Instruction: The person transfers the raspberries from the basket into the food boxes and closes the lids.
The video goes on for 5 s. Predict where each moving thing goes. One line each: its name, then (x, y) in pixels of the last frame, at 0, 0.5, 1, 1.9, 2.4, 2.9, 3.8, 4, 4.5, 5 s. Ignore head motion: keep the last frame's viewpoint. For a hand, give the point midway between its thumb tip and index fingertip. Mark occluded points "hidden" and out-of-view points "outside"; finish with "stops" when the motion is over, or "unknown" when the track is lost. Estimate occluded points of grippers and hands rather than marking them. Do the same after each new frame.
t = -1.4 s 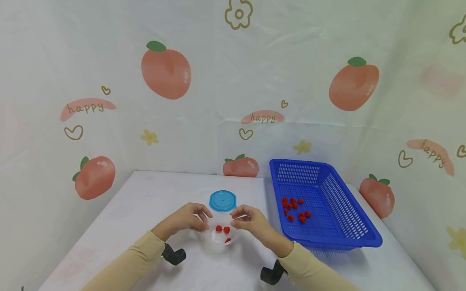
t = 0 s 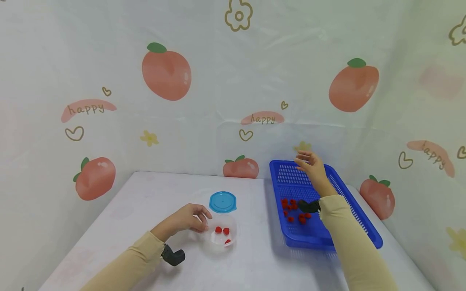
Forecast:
red raspberry: (301, 203) (301, 203) (301, 203) (301, 203) (300, 203) (300, 199) (296, 178) (293, 174) (291, 166) (286, 164)
right hand: (295, 156) (297, 180) (298, 193) (299, 206) (300, 209) (300, 203) (294, 181) (291, 176) (287, 167) (283, 166)

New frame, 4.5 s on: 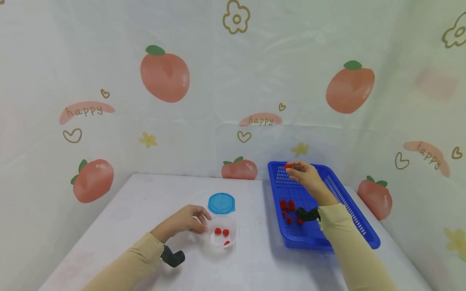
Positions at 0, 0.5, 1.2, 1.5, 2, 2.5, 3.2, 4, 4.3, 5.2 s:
red raspberry: (288, 167) (283, 165) (264, 181) (251, 193) (236, 217) (233, 230) (232, 231) (214, 235) stops
right hand: (285, 168) (281, 166) (261, 183) (249, 197) (232, 221) (229, 233) stops

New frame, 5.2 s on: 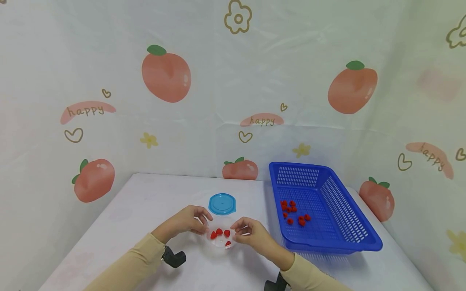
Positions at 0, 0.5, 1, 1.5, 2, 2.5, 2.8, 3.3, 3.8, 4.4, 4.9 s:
right hand: (230, 235) (231, 229) (252, 193) (279, 160) (298, 168) (302, 188) (303, 196) (303, 209) (304, 217) (305, 220) (304, 215)

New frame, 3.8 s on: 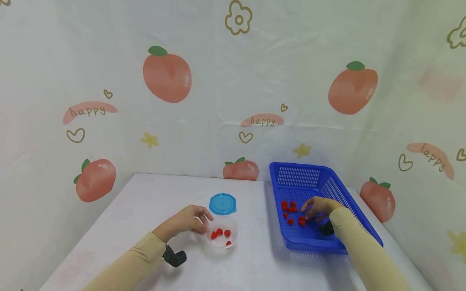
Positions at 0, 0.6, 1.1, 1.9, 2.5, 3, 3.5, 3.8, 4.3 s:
red raspberry: (308, 217) (307, 217) (306, 212) (306, 190) (307, 177) (297, 174) (281, 177) (269, 183) (246, 199)
right hand: (305, 218) (306, 220) (304, 215) (304, 190) (305, 176) (294, 173) (277, 176) (265, 184) (243, 202)

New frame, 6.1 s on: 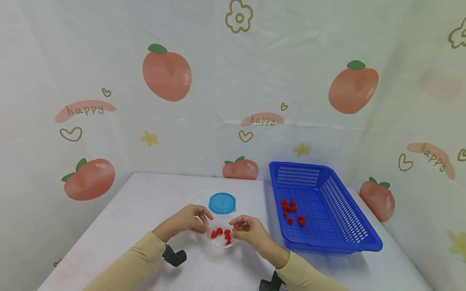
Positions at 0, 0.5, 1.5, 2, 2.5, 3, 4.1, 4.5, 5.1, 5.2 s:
right hand: (228, 231) (228, 231) (239, 213) (269, 179) (290, 172) (294, 184) (299, 211) (299, 218) stops

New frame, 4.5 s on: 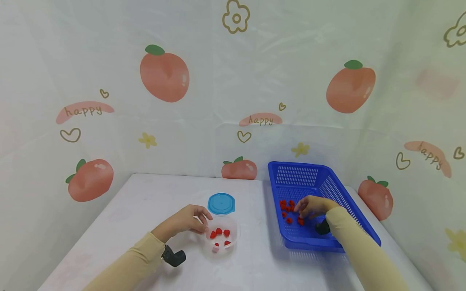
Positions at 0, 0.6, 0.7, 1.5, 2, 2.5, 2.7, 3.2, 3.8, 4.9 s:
red raspberry: (300, 218) (299, 217) (299, 217) (296, 198) (291, 186) (284, 178) (278, 177) (264, 182) (244, 198) (232, 223)
right hand: (298, 217) (299, 220) (299, 220) (294, 200) (289, 188) (280, 179) (276, 178) (261, 183) (241, 199) (228, 225)

